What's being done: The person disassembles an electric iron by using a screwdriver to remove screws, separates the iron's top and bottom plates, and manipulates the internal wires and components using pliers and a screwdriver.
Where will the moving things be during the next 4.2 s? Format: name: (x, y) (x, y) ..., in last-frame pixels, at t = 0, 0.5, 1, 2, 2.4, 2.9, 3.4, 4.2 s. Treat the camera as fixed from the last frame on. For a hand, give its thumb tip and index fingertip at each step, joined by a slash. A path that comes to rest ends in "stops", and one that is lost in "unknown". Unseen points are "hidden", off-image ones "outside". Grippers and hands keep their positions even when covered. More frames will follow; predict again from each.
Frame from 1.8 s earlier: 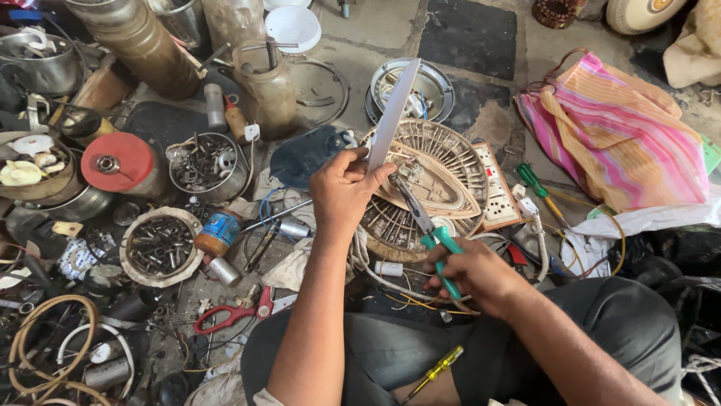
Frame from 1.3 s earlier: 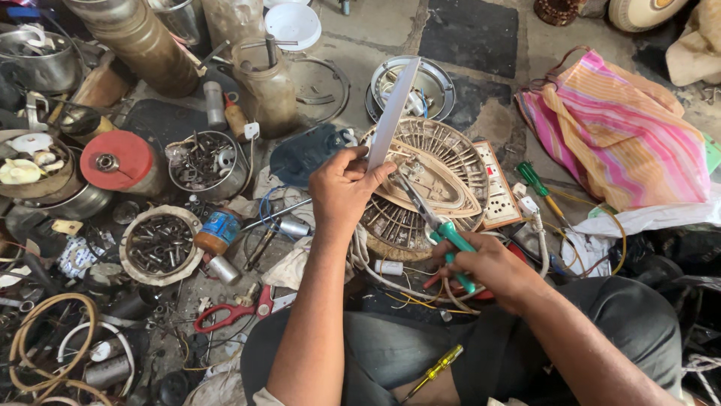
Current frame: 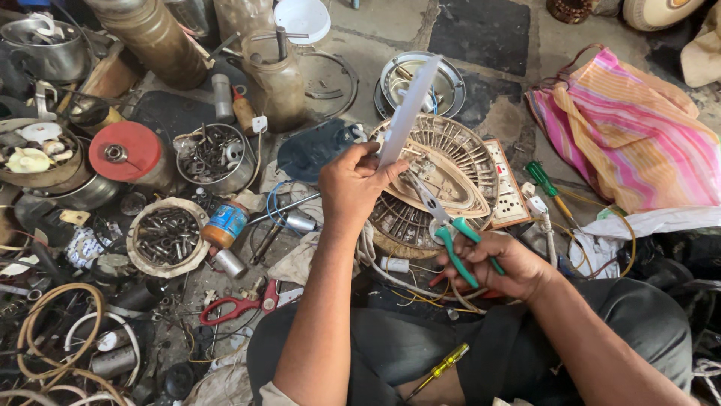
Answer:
green-handled long-nose pliers: (447, 226) (454, 231) (439, 231) (440, 237) (450, 252) (446, 231) stops
right hand: (471, 254)/(460, 248) (472, 269)/(450, 260) (461, 260)/(437, 254) (458, 275)/(442, 267) (461, 288)/(443, 276) (456, 264)/(444, 257) stops

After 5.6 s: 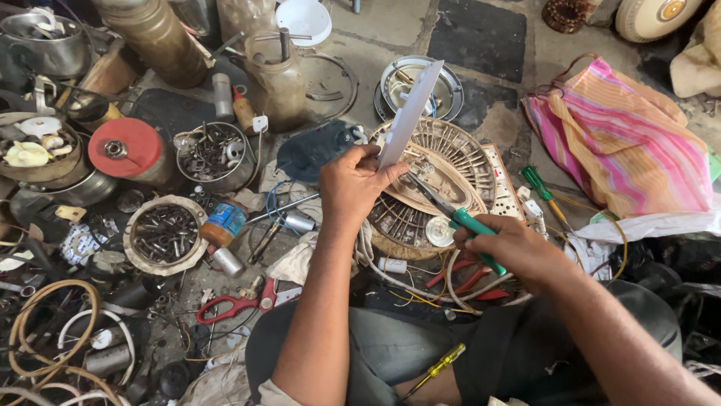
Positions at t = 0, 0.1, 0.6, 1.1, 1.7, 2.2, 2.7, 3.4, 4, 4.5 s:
green-handled long-nose pliers: (458, 217) (461, 214) (456, 217) (439, 231) (421, 232) (412, 235) (405, 240) (435, 256) (406, 239) (406, 244)
right hand: (474, 247)/(461, 241) (475, 242)/(462, 238) (467, 247)/(458, 243) (454, 263)/(437, 253) (425, 260)/(418, 252) (416, 265)/(415, 259) (415, 275)/(410, 275) (436, 297)/(423, 280) (403, 276)/(392, 260) (391, 273)/(391, 265)

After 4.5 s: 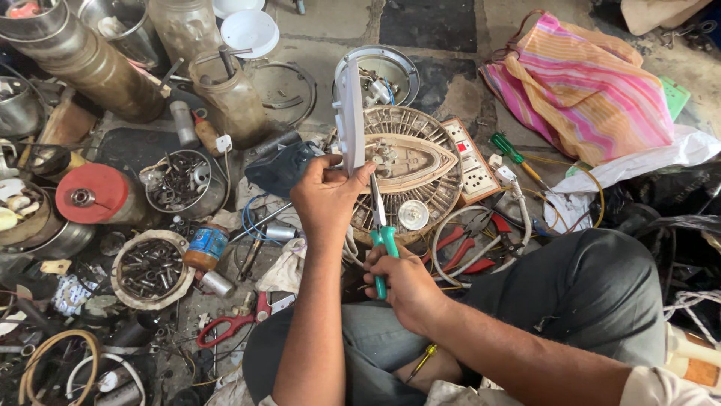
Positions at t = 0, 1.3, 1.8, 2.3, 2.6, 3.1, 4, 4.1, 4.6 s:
green-handled long-nose pliers: (384, 235) (371, 238) (407, 253) (420, 220) (419, 222) (423, 219) (407, 229) (406, 230) (416, 221)
opened electric iron with white cover: (350, 118) (332, 122) (342, 125) stops
right hand: (374, 265)/(374, 257) (378, 243)/(363, 270) (408, 282)/(407, 261) (429, 258)/(429, 231) (426, 260)/(427, 233) (433, 256)/(431, 228) (415, 263)/(405, 257) (416, 260)/(406, 249) (426, 251)/(412, 243)

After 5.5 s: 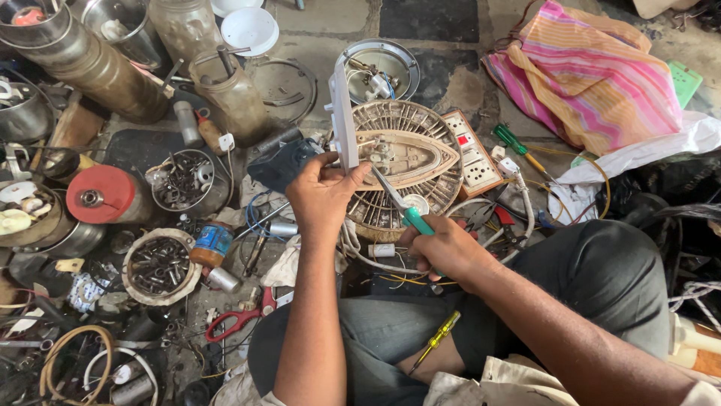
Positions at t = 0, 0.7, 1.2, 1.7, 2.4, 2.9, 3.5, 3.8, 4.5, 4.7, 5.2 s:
green-handled long-nose pliers: (410, 214) (400, 223) (414, 225) (429, 202) (414, 214) (451, 312) (438, 326) stops
white three-pin plug with grey cord: (508, 167) (508, 167) (508, 167) (508, 167) (508, 167) (508, 167) (504, 164) (507, 153) (471, 163) (472, 166) (480, 166)
left hand: (364, 165)/(340, 156) (360, 167)/(341, 158) (361, 167)/(341, 156) (366, 167)/(343, 157) (366, 166)/(343, 156) (364, 166)/(344, 154) (349, 168)/(330, 161) (350, 167)/(324, 147) (352, 159)/(325, 138) stops
right hand: (416, 246)/(406, 244) (414, 252)/(413, 244) (426, 262)/(407, 250) (441, 239)/(437, 210) (433, 247)/(434, 229) (474, 338)/(453, 304) (508, 170)/(516, 160) (514, 151)/(520, 149) (468, 168)/(470, 164) (469, 169)/(473, 156) (471, 175)/(486, 162)

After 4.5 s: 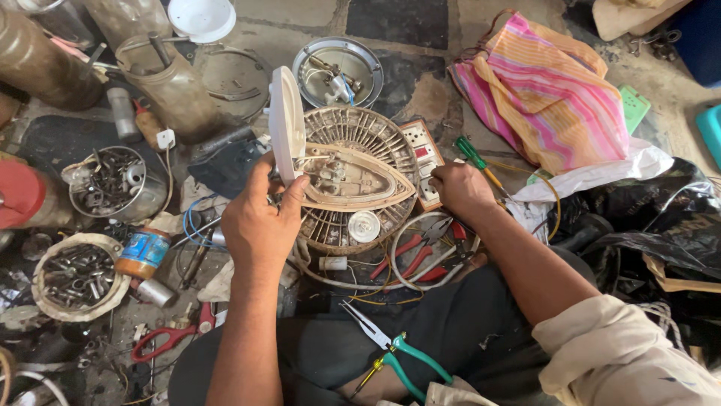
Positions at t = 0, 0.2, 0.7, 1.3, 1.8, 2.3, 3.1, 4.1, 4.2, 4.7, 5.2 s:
opened electric iron with white cover: (287, 126) (288, 127) (291, 130) (292, 130) (296, 135) (301, 135) (288, 130) stops
white three-pin plug with grey cord: (434, 180) (434, 184) (442, 184) (443, 182) (421, 129) (336, 131) (346, 140) stops
yellow test lead wire with probes: (372, 301) (372, 301) (372, 301) (372, 301) (372, 301) (372, 301) hidden (319, 300) (326, 299) stops
left hand: (304, 177)/(275, 153) (304, 178)/(275, 153) (307, 178)/(277, 152) (308, 179)/(279, 154) (307, 180)/(280, 155) (309, 175)/(273, 149) (247, 291)/(239, 284) (275, 252)/(272, 255) (262, 258)/(267, 258) (258, 247)/(269, 253) (266, 249)/(265, 254)
right hand: (431, 184)/(434, 179) (432, 185)/(437, 172) (435, 191)/(450, 178) (435, 188)/(449, 178) (435, 126)/(432, 141) (368, 122)/(369, 108) (470, 202)/(462, 195) (382, 316)/(371, 309) (388, 305)/(380, 300) (390, 321)/(379, 316) (382, 317)/(377, 310)

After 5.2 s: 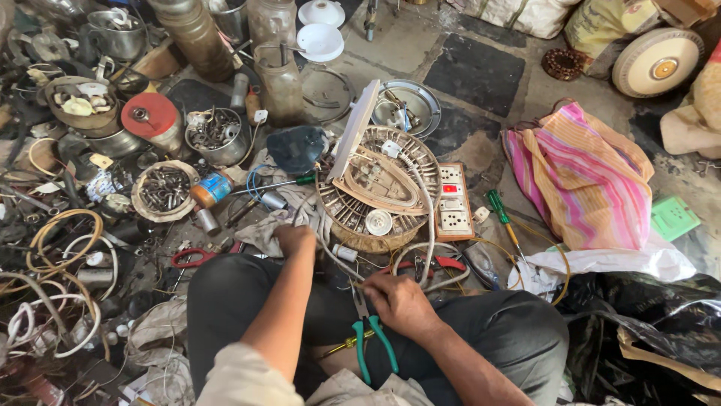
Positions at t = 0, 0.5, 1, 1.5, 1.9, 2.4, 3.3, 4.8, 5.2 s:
yellow test lead wire with probes: (336, 262) (320, 272) (312, 235) (307, 230) (309, 228) (304, 225) (306, 232) (436, 185) (433, 191)
small white two-pin plug: (481, 214) (481, 214) (481, 214) (481, 214) (481, 214) (549, 150) hidden hidden hidden
left hand: (303, 221)/(301, 226) (287, 251)/(289, 248) (295, 244)/(304, 243) (293, 245)/(296, 251) (298, 248)/(300, 251) (297, 250)/(298, 249) (301, 257)/(300, 253) (390, 159)/(389, 145) (393, 151)/(392, 132)
right hand: (369, 290)/(367, 284) (384, 278)/(383, 274) (383, 286)/(379, 276) (490, 220)/(477, 198) (497, 203)/(500, 194) (539, 157)/(545, 161) (448, 214)/(467, 216) (443, 138)/(443, 134) (443, 138)/(442, 134)

